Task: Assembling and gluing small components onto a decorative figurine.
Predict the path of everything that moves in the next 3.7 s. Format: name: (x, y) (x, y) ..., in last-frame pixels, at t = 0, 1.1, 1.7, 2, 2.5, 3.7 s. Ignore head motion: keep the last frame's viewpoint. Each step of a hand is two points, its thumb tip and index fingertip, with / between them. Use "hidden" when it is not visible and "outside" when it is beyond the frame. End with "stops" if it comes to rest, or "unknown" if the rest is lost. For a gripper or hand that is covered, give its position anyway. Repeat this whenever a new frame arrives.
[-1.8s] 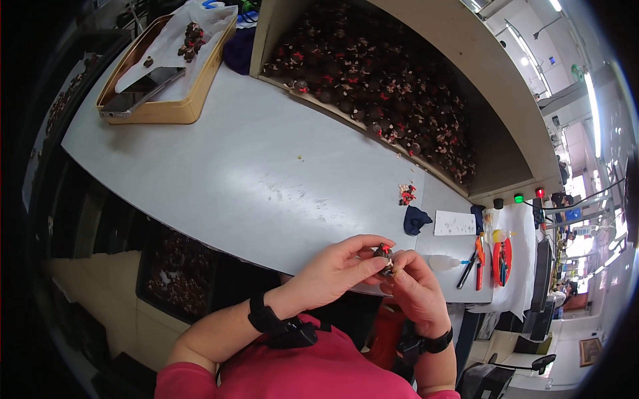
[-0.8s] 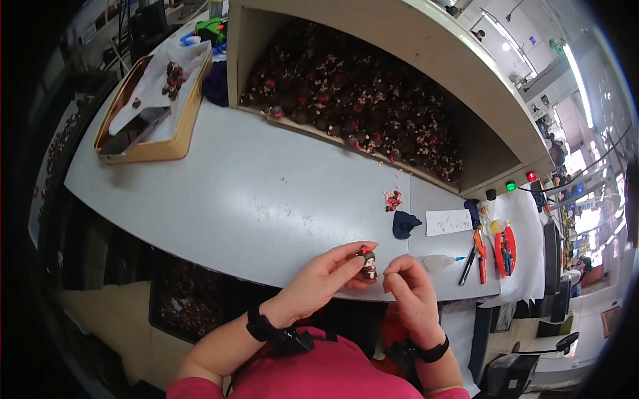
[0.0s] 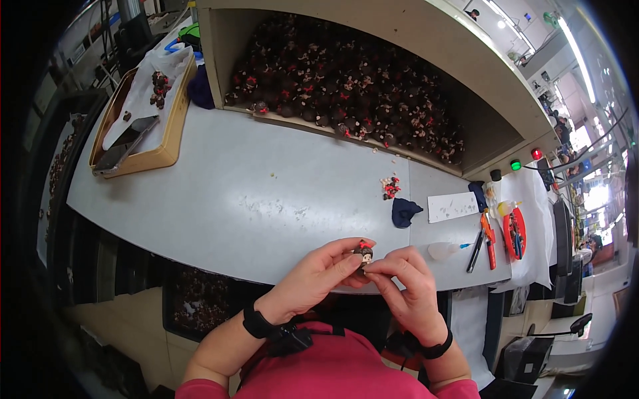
brown figurine with red bow: (363, 257) (361, 266) (368, 267) stops
glue bottle with blue nozzle: (444, 249) (444, 249) (444, 249) (443, 250) (434, 287) hidden
left hand: (356, 256)/(369, 245) (351, 262)/(364, 246) (363, 276)/(373, 244) (363, 275)/(373, 244) (364, 278)/(375, 244) (363, 285)/(379, 248)
right hand: (372, 277)/(371, 267) (377, 280)/(376, 272) (448, 264)/(467, 251) (431, 257)/(441, 243) (416, 299)/(428, 281) unknown

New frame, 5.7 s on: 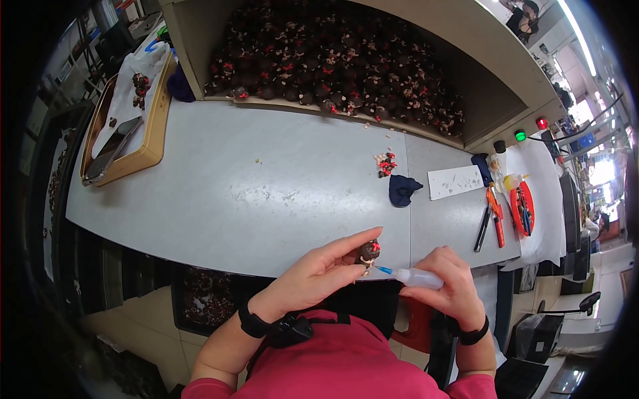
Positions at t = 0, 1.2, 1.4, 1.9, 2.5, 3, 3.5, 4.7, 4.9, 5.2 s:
brown figurine with red bow: (369, 255) (370, 253) (367, 255) (375, 257) (369, 248) (369, 251) (364, 254) (348, 240) (347, 234) (337, 232)
glue bottle with blue nozzle: (416, 278) (449, 229) (450, 219) (445, 219) (445, 219) (445, 219) (445, 219) hidden hidden hidden
left hand: (361, 271)/(377, 232) (359, 267)/(375, 228) (359, 268)/(374, 232) (365, 264)/(374, 240) (360, 263)/(366, 231) (358, 267)/(368, 233) (358, 269)/(370, 239) (344, 259)/(347, 241) (351, 255)/(356, 233) (351, 248)/(355, 227)
right hand: (401, 295)/(417, 274) (432, 247)/(439, 233) (440, 229)/(446, 212) (383, 272)/(385, 239) (384, 262)/(381, 233) (377, 267)/(377, 234) (373, 271)/(374, 241) (356, 242)/(356, 220) stops

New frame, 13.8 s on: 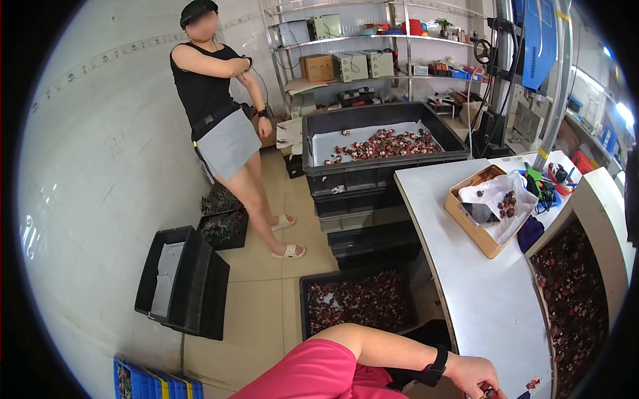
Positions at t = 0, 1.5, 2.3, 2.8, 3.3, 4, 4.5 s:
left hand: outside/(490, 394) outside (464, 394)/(484, 388) (466, 390)/(484, 386) (470, 387)/(491, 381) (481, 383)/(496, 378) (487, 382)/(498, 380)
right hand: (483, 397)/(497, 391) outside/(493, 397) outside/(490, 390) (469, 398)/(491, 387) (471, 398)/(497, 384) (472, 398)/(495, 383) (473, 398)/(484, 396)

